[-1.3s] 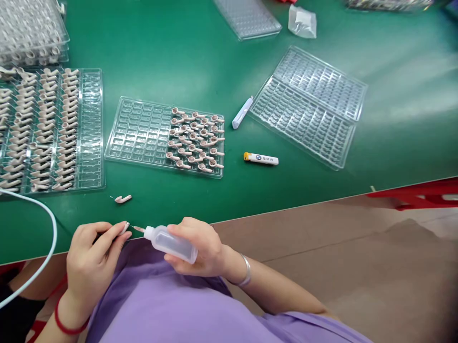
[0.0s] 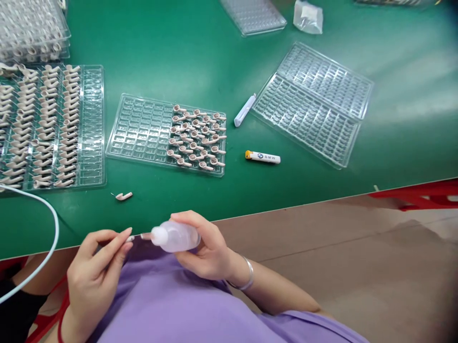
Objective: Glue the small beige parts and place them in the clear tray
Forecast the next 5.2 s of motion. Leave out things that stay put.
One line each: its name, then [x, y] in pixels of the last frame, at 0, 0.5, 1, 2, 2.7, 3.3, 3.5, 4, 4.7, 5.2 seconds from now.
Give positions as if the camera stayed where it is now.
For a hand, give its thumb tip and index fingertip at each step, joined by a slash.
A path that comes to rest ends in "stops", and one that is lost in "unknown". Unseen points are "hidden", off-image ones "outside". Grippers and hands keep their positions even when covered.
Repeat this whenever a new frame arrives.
translucent glue bottle: [175, 236] [154, 259] [154, 259] [202, 218] [204, 215] [177, 222] [167, 229] [171, 232] [168, 234] [168, 235]
small beige earbud shell: [130, 238] [142, 243] [142, 241] [150, 206] [161, 157] stops
small beige earbud shell: [124, 196] [124, 196] [124, 196] [124, 196] [124, 196] [139, 226] [144, 240] [145, 246] [123, 222] [124, 222]
left hand: [125, 244]/[131, 230] [145, 243]/[148, 245] [148, 243]/[147, 249] [150, 206]/[151, 203] [138, 169]/[140, 166] [139, 234]/[145, 226] [143, 247]/[153, 245] [146, 247]/[154, 260] [118, 231]/[126, 216] [118, 231]/[125, 217]
right hand: [172, 250]/[171, 222] [157, 242]/[151, 243] [157, 241]/[150, 243] [178, 224]/[193, 211] [182, 220]/[197, 208] [160, 238]/[166, 207] [150, 249]/[154, 220] [150, 256]/[159, 224] [161, 246]/[158, 223] [162, 245]/[157, 223]

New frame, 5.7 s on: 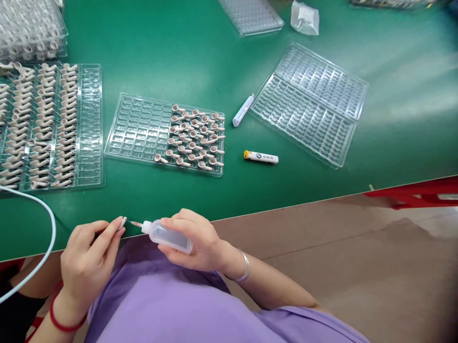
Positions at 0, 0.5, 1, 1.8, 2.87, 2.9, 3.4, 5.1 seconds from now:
translucent glue bottle: [169, 236] [152, 265] [150, 260] [190, 236] [216, 205] [216, 206] [214, 209] [208, 211]
small beige earbud shell: [122, 223] [137, 246] [139, 242] [143, 245] [158, 140] [157, 140] [157, 145] [157, 145]
left hand: [117, 231]/[123, 217] [141, 253]/[144, 247] [144, 249]/[145, 241] [146, 252]/[148, 249] [158, 139]/[160, 141] [158, 140]/[161, 141] [40, 157]/[44, 160] outside
right hand: [164, 246]/[161, 223] [155, 253]/[145, 244] [157, 246]/[148, 242] [171, 239]/[179, 223] [194, 212]/[205, 198] [194, 213]/[205, 198] [190, 214]/[202, 203] [186, 214]/[196, 204]

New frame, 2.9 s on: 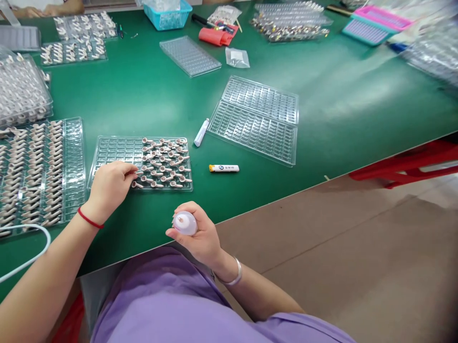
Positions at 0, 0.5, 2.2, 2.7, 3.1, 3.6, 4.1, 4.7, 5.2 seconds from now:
translucent glue bottle: [185, 223] [186, 226] [182, 229] [180, 228] [180, 226] [162, 225] [154, 240] [158, 245] [161, 248]
small beige earbud shell: hidden hidden outside outside [81, 217] [127, 214] [136, 240] [140, 252] [142, 255]
left hand: [135, 173]/[139, 172] [38, 203]/[42, 205] outside outside [67, 226]/[72, 221] [119, 224]/[125, 217] [131, 249]/[138, 240] [133, 257]/[143, 249] [134, 260]/[144, 251]
right hand: [167, 232]/[176, 217] [167, 234]/[176, 222] [164, 234]/[171, 224] [163, 234]/[171, 224] [162, 233]/[170, 222] [150, 232]/[155, 219] [138, 252]/[144, 233] [144, 263]/[147, 241] [145, 268]/[149, 242]

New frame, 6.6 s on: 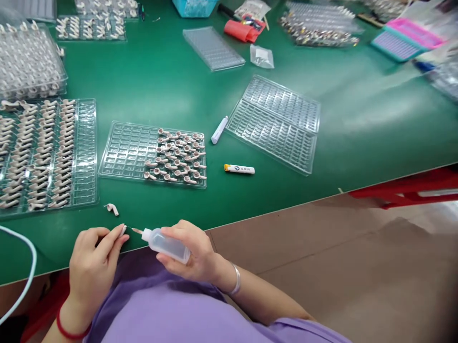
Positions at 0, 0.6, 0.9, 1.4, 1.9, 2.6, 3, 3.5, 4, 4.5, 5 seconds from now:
translucent glue bottle: [167, 245] [164, 246] [164, 246] [166, 241] [164, 260] [149, 271] [148, 273] [147, 271] [149, 272] [166, 265] [196, 215]
small beige earbud shell: [124, 229] [123, 230] [124, 231] [121, 235] [137, 266] [137, 258] [136, 256] [136, 255] [137, 256] [138, 261] [143, 236]
left hand: [122, 235]/[123, 225] [122, 236]/[125, 226] [122, 236]/[125, 226] [123, 241]/[127, 238] [137, 266]/[144, 267] [140, 259]/[145, 265] [142, 259]/[145, 263] [140, 257]/[143, 262] [139, 260]/[143, 259] [140, 269]/[143, 265] [138, 237]/[143, 231]
right hand: [160, 256]/[159, 232] [159, 256]/[156, 233] [158, 257]/[156, 234] [158, 258]/[161, 228] [160, 257]/[152, 240] [154, 256]/[146, 256] [150, 258]/[144, 257] [150, 256]/[145, 254] [151, 257]/[145, 256] [151, 262]/[154, 249] [175, 220]/[184, 208]

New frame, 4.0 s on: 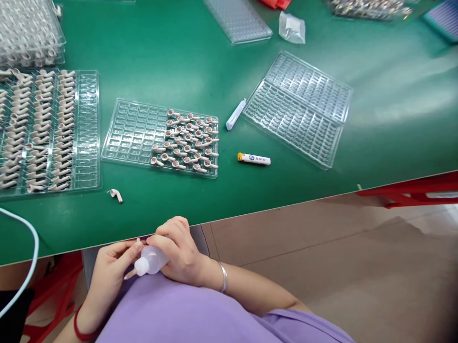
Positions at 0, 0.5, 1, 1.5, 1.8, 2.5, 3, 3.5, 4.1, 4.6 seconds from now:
translucent glue bottle: [152, 260] [171, 255] [205, 205] [207, 200] [209, 200] [206, 199] [199, 201] [185, 225] [191, 225] [191, 223]
small beige earbud shell: [139, 243] [141, 248] [147, 224] [157, 130] [159, 132] [159, 135] stops
small beige earbud shell: [116, 194] [116, 194] [116, 194] [116, 194] [116, 194] [117, 194] [120, 207] [154, 230] [159, 240] [160, 241]
left hand: [142, 247]/[146, 246] [143, 257]/[145, 253] [142, 226]/[147, 219] [149, 129]/[154, 133] [155, 129]/[159, 134] [115, 186]/[118, 185] [121, 214]/[122, 203] [156, 240]/[157, 233] [162, 244]/[164, 251] [162, 244]/[164, 255]
right hand: [155, 245]/[148, 244] [155, 250]/[159, 239] [182, 209]/[192, 197] [187, 202]/[198, 192] [190, 202]/[199, 192] [186, 201]/[197, 192] [176, 209]/[186, 195] [163, 240]/[168, 219] [165, 251]/[172, 222] [166, 249]/[172, 222]

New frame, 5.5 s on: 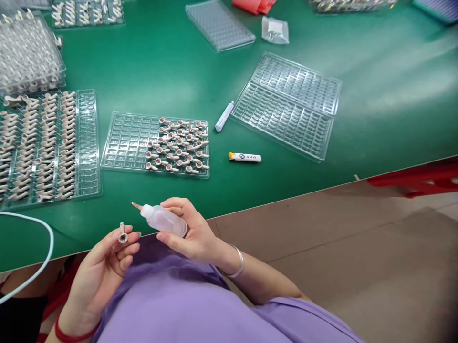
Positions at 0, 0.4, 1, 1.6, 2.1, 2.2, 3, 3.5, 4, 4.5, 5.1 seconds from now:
translucent glue bottle: [165, 220] [165, 222] [166, 238] [165, 237] [168, 235] [166, 237] [164, 238] [157, 262] [153, 261] [151, 260] [149, 260]
small beige earbud shell: [123, 234] [127, 237] [124, 233] [124, 233] [122, 233] [123, 233] [123, 233] [140, 250] [141, 245] stops
left hand: [122, 236]/[127, 228] [127, 234]/[129, 232] [128, 237]/[127, 236] [128, 237]/[128, 235] [126, 237]/[124, 231] [125, 237]/[123, 229] [124, 238]/[125, 228] [142, 252]/[144, 250] [146, 247]/[148, 250] [147, 246]/[147, 249] [147, 246]/[146, 247]
right hand: [158, 238]/[162, 208] [157, 241]/[160, 211] [159, 252]/[156, 229] [159, 251]/[156, 229] [162, 250]/[159, 225] [160, 251]/[157, 226] [160, 249]/[157, 228] [156, 250]/[148, 242] [155, 245]/[148, 246] stops

